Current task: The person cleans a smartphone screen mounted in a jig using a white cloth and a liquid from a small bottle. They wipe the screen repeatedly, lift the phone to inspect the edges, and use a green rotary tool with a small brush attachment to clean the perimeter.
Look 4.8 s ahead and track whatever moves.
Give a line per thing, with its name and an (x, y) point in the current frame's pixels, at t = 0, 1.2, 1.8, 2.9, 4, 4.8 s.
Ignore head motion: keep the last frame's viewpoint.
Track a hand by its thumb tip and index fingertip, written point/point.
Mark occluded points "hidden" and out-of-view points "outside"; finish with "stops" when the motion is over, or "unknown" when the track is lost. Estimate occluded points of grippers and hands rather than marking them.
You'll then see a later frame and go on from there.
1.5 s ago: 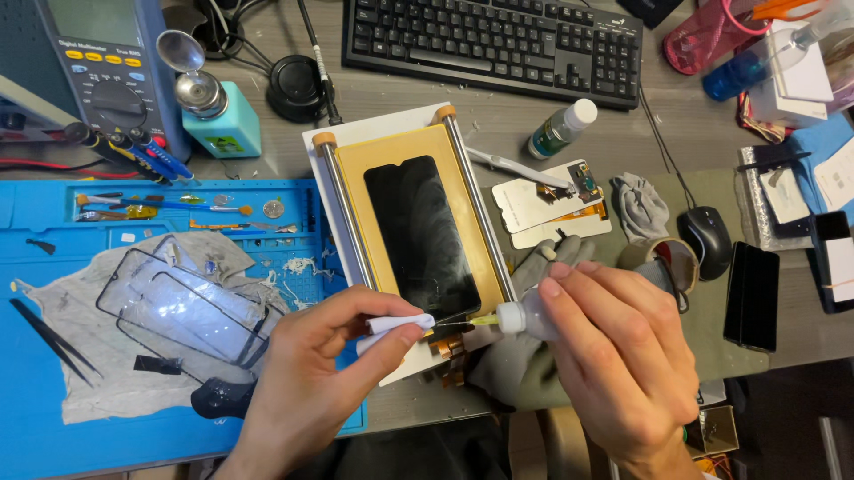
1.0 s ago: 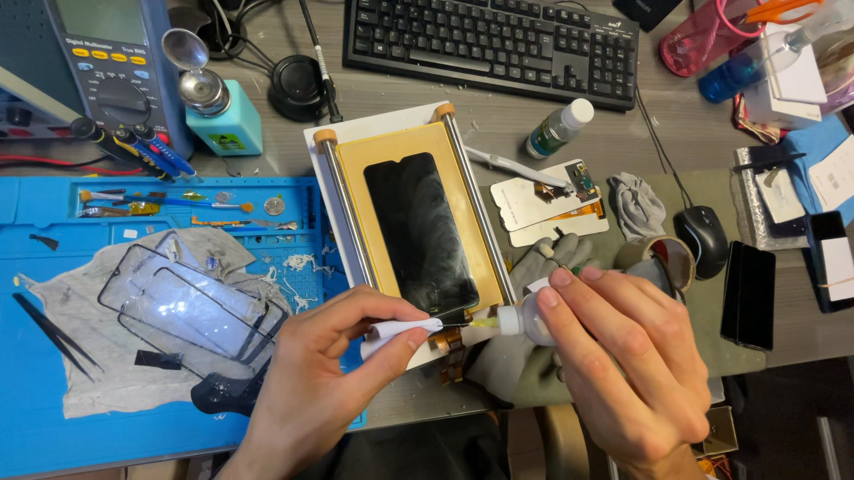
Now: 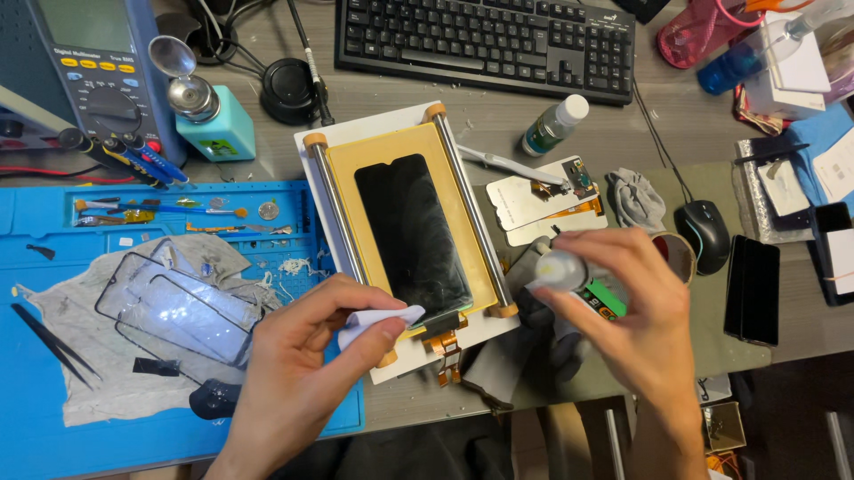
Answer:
small clear needle-tip bottle: (560, 272) (603, 136) stops
loose white cloth wipe: (536, 287) (555, 296) stops
left hand: (395, 323)/(400, 312) (380, 320)/(407, 312) (393, 316)/(386, 333) (388, 318)/(379, 344) (392, 312)/(387, 340) (386, 308)/(388, 336)
right hand: (540, 294)/(560, 245) (571, 316)/(579, 316) (569, 319)/(574, 321) (565, 322)/(571, 324) (571, 325)/(576, 327) (573, 324)/(577, 324)

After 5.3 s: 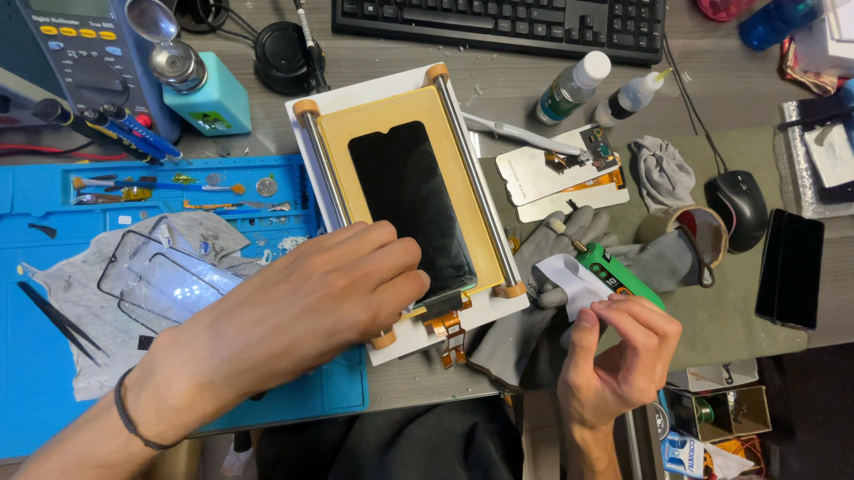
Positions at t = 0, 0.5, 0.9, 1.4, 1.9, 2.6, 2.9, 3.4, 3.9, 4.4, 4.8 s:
small folded white cloth: hidden hidden hidden hidden hidden hidden hidden (409, 359) (445, 405) (460, 296) (471, 265)
left hand: (361, 305)/(381, 309) (363, 302)/(384, 311) (368, 291)/(390, 312) (358, 299)/(384, 313) (394, 295)/(389, 321) (417, 281)/(400, 318) (423, 284)/(397, 320) (422, 365)/(431, 342) (453, 413)/(450, 404) (407, 358)/(399, 319) (399, 347)/(396, 314)
right hand: (592, 309)/(597, 311) (594, 309)/(598, 311) (590, 309)/(595, 311) (591, 310)/(597, 312) (591, 310)/(597, 310) (592, 312)/(596, 311) (592, 311)/(596, 311) (578, 371)/(580, 359) (469, 432)/(464, 400) (464, 302)/(463, 297) (456, 296)/(436, 286)

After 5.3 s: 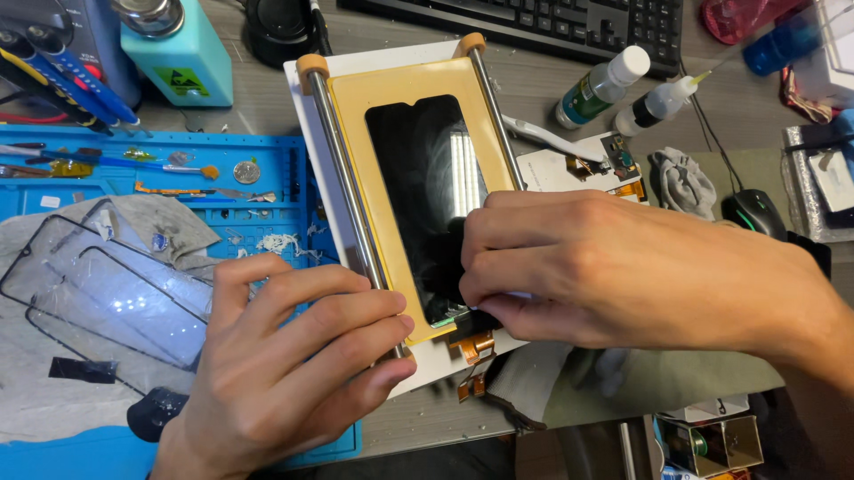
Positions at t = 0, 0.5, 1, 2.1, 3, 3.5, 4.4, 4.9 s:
left hand: (411, 354)/(409, 327) (404, 359)/(393, 334) (402, 360)/(391, 335) (394, 358)/(387, 336) (394, 358)/(384, 340) (394, 358)/(384, 340) (392, 358)/(392, 336) (394, 360)/(394, 335)
right hand: (487, 312)/(478, 299) (456, 320)/(499, 321) (450, 327)/(501, 321) (460, 302)/(505, 329) (454, 307)/(501, 331) (448, 312)/(495, 332) (465, 317)/(508, 334) (492, 307)/(522, 330)

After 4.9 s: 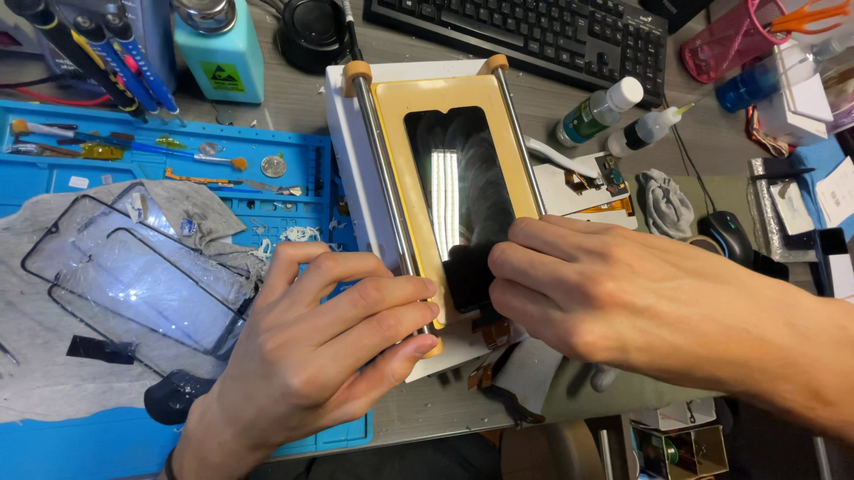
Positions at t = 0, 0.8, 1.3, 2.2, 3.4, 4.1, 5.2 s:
right hand: (519, 290)/(545, 312) (521, 290)/(553, 315) (551, 289)/(564, 301) (565, 281)/(593, 295) (544, 291)/(572, 295) (539, 290)/(566, 293) (600, 326)/(609, 320)

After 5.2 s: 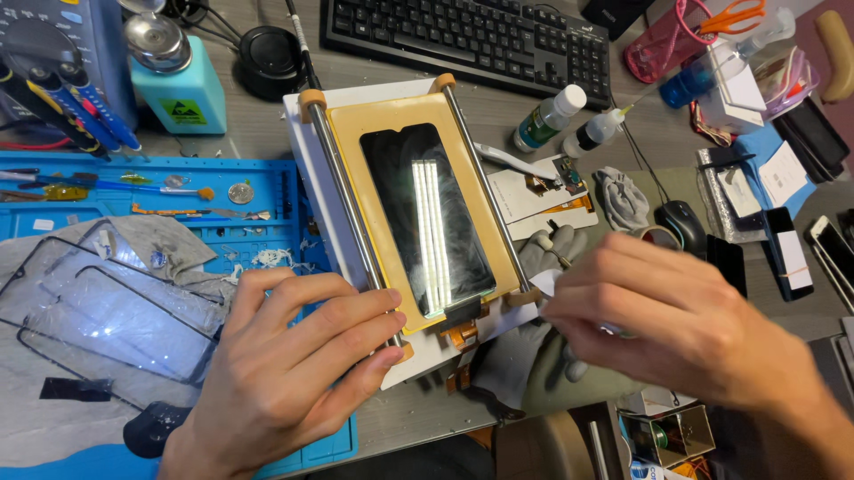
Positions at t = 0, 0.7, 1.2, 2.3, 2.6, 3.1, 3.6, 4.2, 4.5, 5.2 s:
small folded white cloth: hidden (433, 408) (355, 324) (365, 319) (369, 319) (369, 319) (369, 319) (369, 321) (370, 320) (391, 324)
green rotary tool: hidden (608, 286) (625, 287) (587, 339) (581, 343) (579, 341) (587, 335) (584, 342) (584, 342) (615, 327)
left hand: (401, 346)/(398, 323) (426, 406)/(440, 413) (363, 340)/(357, 329) (368, 330)/(369, 324) (372, 333)/(371, 324) (370, 337)/(372, 322) (371, 336)/(372, 324) (370, 339)/(372, 324) (370, 337)/(372, 325) (364, 354)/(385, 334)
right hand: (548, 320)/(555, 313) (624, 306)/(616, 293) (606, 293)/(627, 262) (575, 355)/(552, 310) (576, 357)/(554, 329) (597, 353)/(546, 320) (586, 343)/(565, 323) (577, 352)/(547, 309) (577, 351)/(549, 306) (602, 331)/(604, 287)

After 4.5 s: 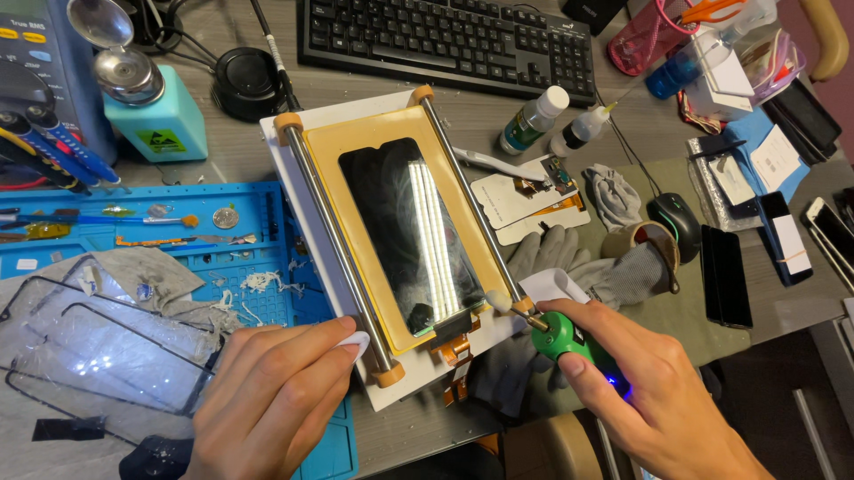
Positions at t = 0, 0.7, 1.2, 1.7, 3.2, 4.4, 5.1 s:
small folded white cloth: (355, 341) (377, 344) stops
green rotary tool: (576, 347) (606, 330) (603, 283) (592, 293) stops
left hand: (356, 359)/(357, 347) (350, 377)/(371, 354) (356, 369)/(373, 351) (353, 370)/(371, 351) (338, 372)/(369, 350) stops
right hand: (569, 357)/(540, 311) (594, 334)/(593, 290) (575, 313)/(589, 251) (562, 312)/(582, 263) (559, 313)/(571, 259) (554, 321)/(567, 261) (560, 327)/(573, 258)

